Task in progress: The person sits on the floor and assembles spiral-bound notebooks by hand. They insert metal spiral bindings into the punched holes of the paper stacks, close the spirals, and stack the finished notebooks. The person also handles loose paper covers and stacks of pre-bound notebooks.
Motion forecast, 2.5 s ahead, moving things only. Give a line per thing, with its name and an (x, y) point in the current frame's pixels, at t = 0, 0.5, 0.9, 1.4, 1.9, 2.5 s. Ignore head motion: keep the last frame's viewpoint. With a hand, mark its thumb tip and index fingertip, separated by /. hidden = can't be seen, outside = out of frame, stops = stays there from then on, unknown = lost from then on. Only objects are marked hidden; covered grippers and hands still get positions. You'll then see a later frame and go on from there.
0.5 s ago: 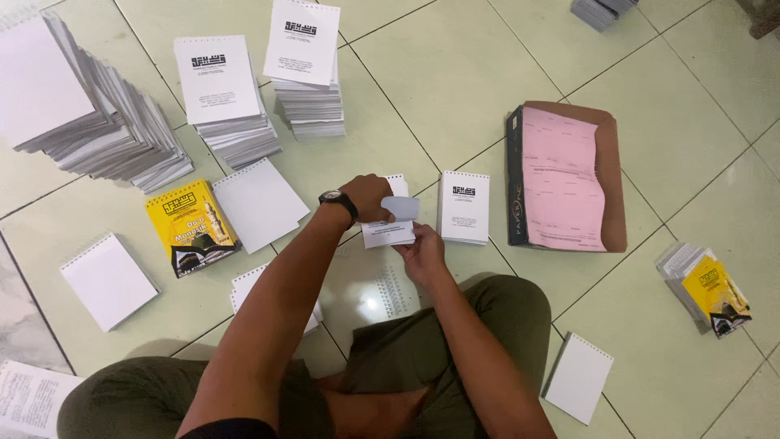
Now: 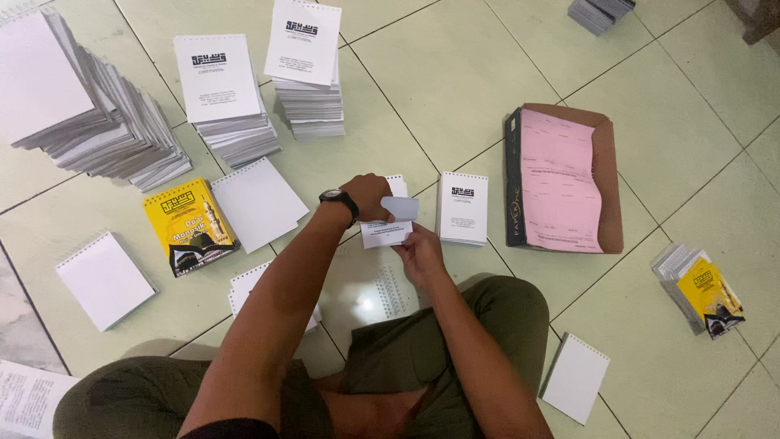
right hand: (402, 245)/(397, 220) (396, 239)/(410, 222) (397, 242)/(415, 229) (411, 239)/(406, 236) (409, 237)/(404, 240) (395, 245)/(400, 237)

